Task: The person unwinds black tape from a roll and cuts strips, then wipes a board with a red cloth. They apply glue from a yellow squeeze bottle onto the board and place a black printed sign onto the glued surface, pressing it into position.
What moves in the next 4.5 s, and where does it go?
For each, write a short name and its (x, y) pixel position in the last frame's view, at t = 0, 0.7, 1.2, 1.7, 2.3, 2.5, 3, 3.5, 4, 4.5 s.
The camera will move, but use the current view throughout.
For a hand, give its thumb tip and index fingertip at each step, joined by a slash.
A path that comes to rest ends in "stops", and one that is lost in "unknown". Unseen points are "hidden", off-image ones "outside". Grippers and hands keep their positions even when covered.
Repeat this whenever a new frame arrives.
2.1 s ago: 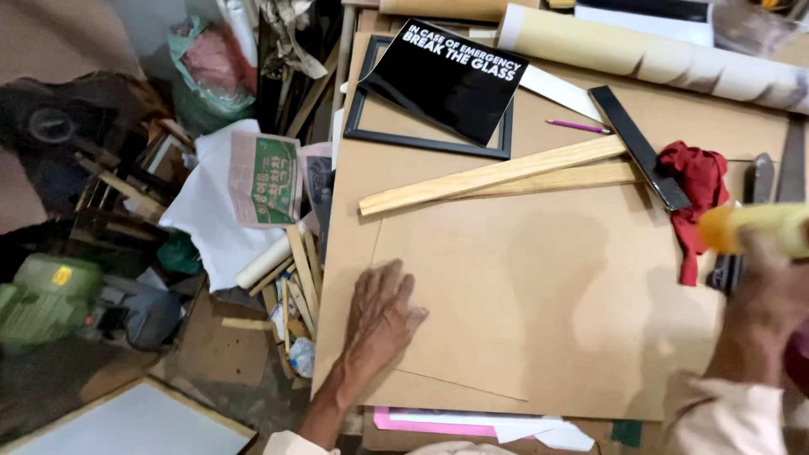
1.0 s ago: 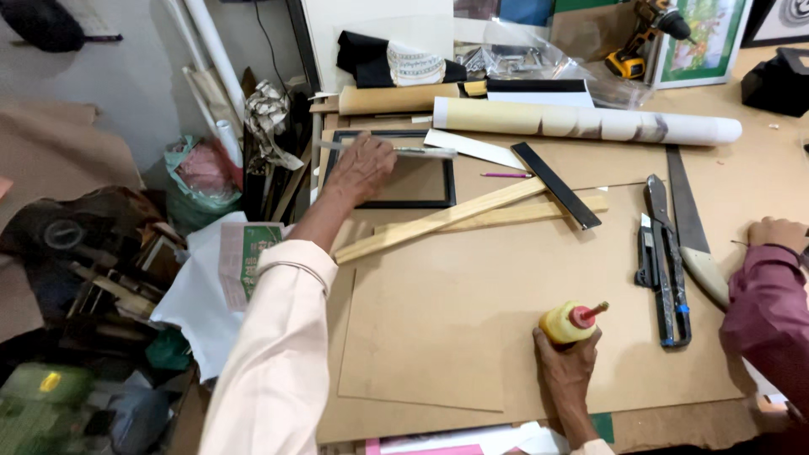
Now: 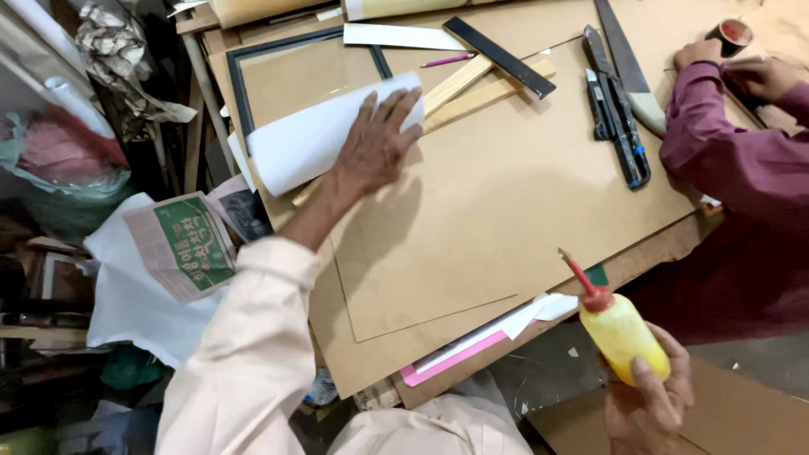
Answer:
yellow glue squeeze bottle with red nozzle: (621, 336) (621, 274) (611, 239) (581, 197) (568, 198) (574, 194) (564, 198) (534, 219) (511, 233) (501, 239)
black printed emergency sign: (331, 134) (308, 189) stops
small rectangular brown backing board: (416, 253) (479, 252) (490, 255) (492, 248) stops
left hand: (402, 140)/(411, 129) (474, 293)/(438, 249) (476, 312)/(447, 261) (478, 321)/(450, 269) (480, 324)/(451, 270) (479, 322)/(450, 268) (479, 324)/(439, 267) stops
right hand: (637, 359)/(649, 329) (616, 282)/(652, 272) (604, 234)/(645, 235) (577, 179)/(608, 184) (564, 187)/(596, 186) (567, 189)/(599, 186) (560, 196)/(592, 193) (537, 217)/(566, 207) (514, 233)/(541, 221) (497, 240)/(527, 224)

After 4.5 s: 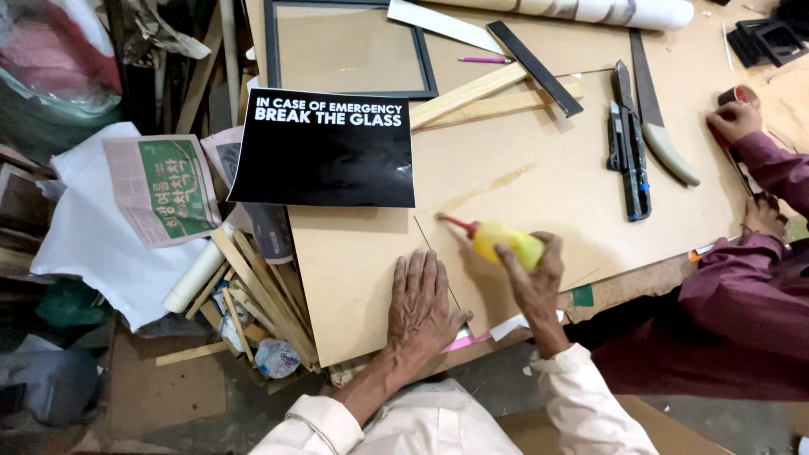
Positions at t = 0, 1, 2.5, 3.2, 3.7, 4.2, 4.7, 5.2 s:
yellow glue squeeze bottle with red nozzle: (504, 244) (511, 201) (504, 270) (509, 277) (655, 368) (609, 395) (602, 387) (566, 389)
left hand: (469, 318)/(438, 261) (443, 319)/(422, 269) (420, 314)/(412, 312) (422, 317)/(400, 302) (463, 280)/(485, 263) (474, 269)/(482, 263) (479, 267)/(480, 265) (486, 267)/(482, 266)
right hand: (501, 244)/(531, 235) (508, 201)/(531, 186) (502, 262)/(515, 236) (507, 281)/(519, 256) (676, 377)/(670, 365) (615, 391)/(632, 409) (594, 384)/(617, 403) (559, 387)/(585, 403)

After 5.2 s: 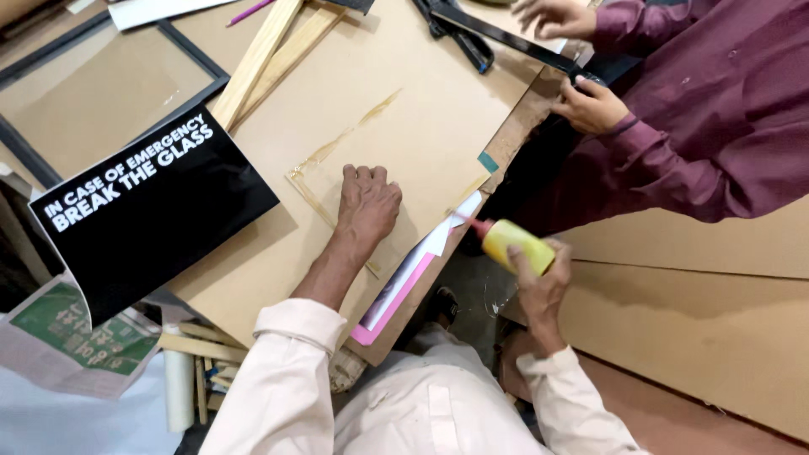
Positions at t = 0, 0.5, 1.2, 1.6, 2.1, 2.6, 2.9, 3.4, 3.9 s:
yellow glue squeeze bottle with red nozzle: (516, 246) (473, 282) (482, 275) (608, 218) (550, 194) (556, 186) (527, 156) (517, 182) (513, 231)
small rectangular brown backing board: (386, 181) (386, 181) (386, 181) (384, 174) (406, 133) (369, 191) stops
left hand: (388, 199)/(385, 200) (390, 194)/(389, 196) (390, 194)/(389, 196) (461, 160)/(460, 135) (482, 168)/(471, 143) (419, 214)/(415, 187) (403, 217)/(395, 192) (400, 213)/(395, 200) (391, 213)/(391, 207)
right hand: (510, 250)/(537, 246) (475, 278)/(504, 266) (495, 268)/(516, 257) (639, 219)/(619, 200) (570, 182)/(563, 181) (564, 180)/(573, 175) (526, 152)/(547, 145) (513, 173)/(534, 153) (513, 222)/(528, 199)

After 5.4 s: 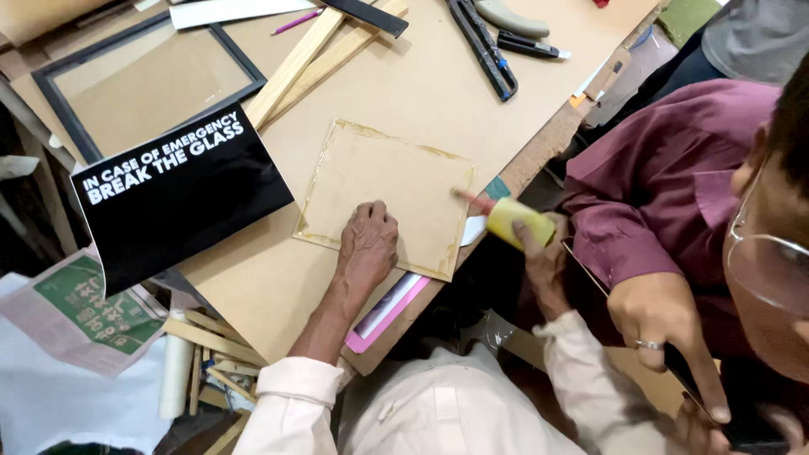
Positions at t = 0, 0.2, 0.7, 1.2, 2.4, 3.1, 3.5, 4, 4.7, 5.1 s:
yellow glue squeeze bottle with red nozzle: (518, 222) (522, 204) (483, 199) (446, 171) (525, 250) (479, 212) (432, 198) (403, 172) (498, 262) (431, 234)
left hand: (385, 244)/(388, 227) (387, 241)/(388, 225) (385, 240)/(386, 219) (382, 254)/(384, 237) (380, 254)/(380, 245) (365, 271)/(369, 253) (349, 294)/(347, 273) (338, 295)/(334, 276) (432, 297)/(420, 272) (433, 298)/(420, 268)
right hand: (520, 209)/(536, 207) (510, 206)/(535, 199) (482, 187)/(508, 172) (441, 163)/(468, 146) (513, 246)/(537, 234) (466, 220)/(493, 202) (424, 200)/(450, 175) (389, 202)/(411, 173) (496, 266)/(519, 245) (432, 233)/(453, 207)

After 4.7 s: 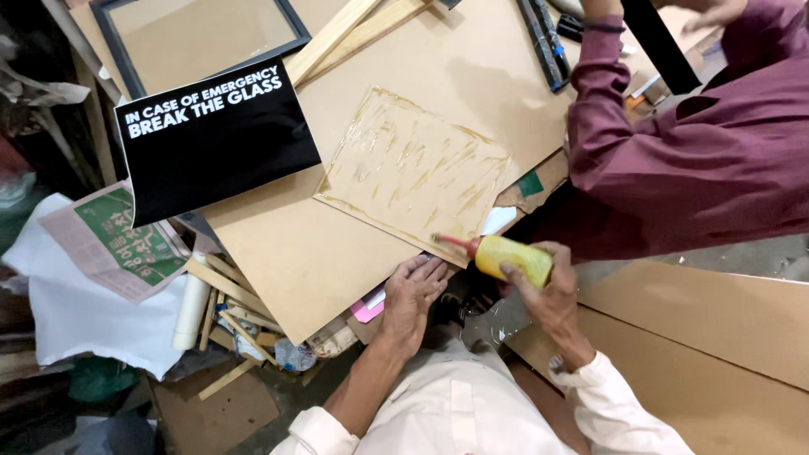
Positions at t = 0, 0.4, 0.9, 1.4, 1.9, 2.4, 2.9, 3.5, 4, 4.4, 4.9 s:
yellow glue squeeze bottle with red nozzle: (511, 260) (446, 221) (467, 186) (544, 210) (508, 148) (464, 165) (458, 181) (512, 188) (477, 180) (478, 186) (481, 187)
black printed emergency sign: (216, 139) (216, 139) (216, 139) (216, 139) (216, 139) (216, 139) (216, 139) (216, 139) (216, 139) (216, 139) (231, 95)
left hand: (437, 284)/(429, 257) (437, 285)/(430, 253) (394, 268)/(394, 250) (346, 259)/(325, 218) (415, 307)/(395, 263) (414, 312)/(410, 276) (421, 281)/(427, 275) (415, 278)/(428, 277) (419, 271)/(395, 252) (309, 169)/(276, 138) (145, 52)/(117, 72)
right hand: (508, 264)/(536, 247) (447, 220)/(473, 197) (470, 183)/(486, 169) (573, 201)/(551, 191) (497, 147)/(534, 147) (453, 169)/(486, 157) (460, 173)/(490, 162) (499, 185)/(534, 176) (468, 181)/(510, 172) (468, 186)/(509, 177) (472, 187)/(512, 179)

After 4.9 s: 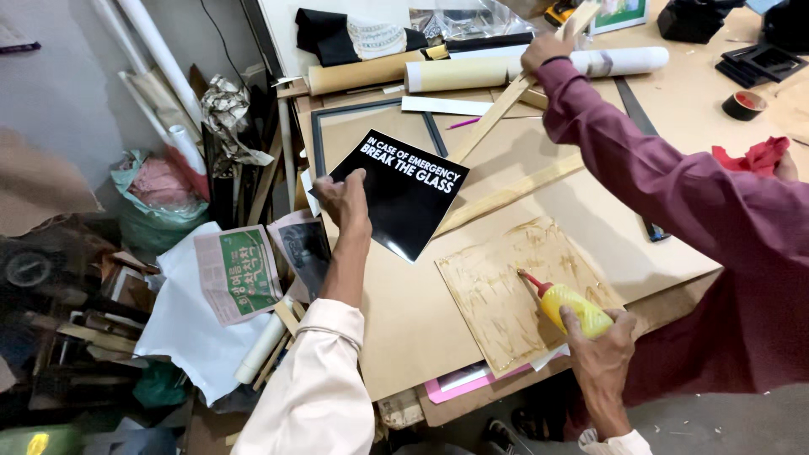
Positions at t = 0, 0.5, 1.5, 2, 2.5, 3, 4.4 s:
yellow glue squeeze bottle with red nozzle: (574, 311) (578, 315) (547, 339) (583, 385) (656, 377) (671, 380) (516, 162)
black printed emergency sign: (398, 192) (388, 188) (421, 202) stops
left hand: (362, 158)/(336, 164) (445, 232)/(423, 191) (491, 383)/(500, 373) (491, 387)/(498, 373) (491, 387)/(497, 370) (491, 388)/(496, 370) (502, 428)/(492, 397)
right hand: (566, 308)/(606, 312) (575, 310)/(614, 316) (567, 325)/(597, 311) (599, 380)/(630, 373) (640, 385)/(675, 392) (656, 390)/(697, 397) (498, 189)/(529, 137)

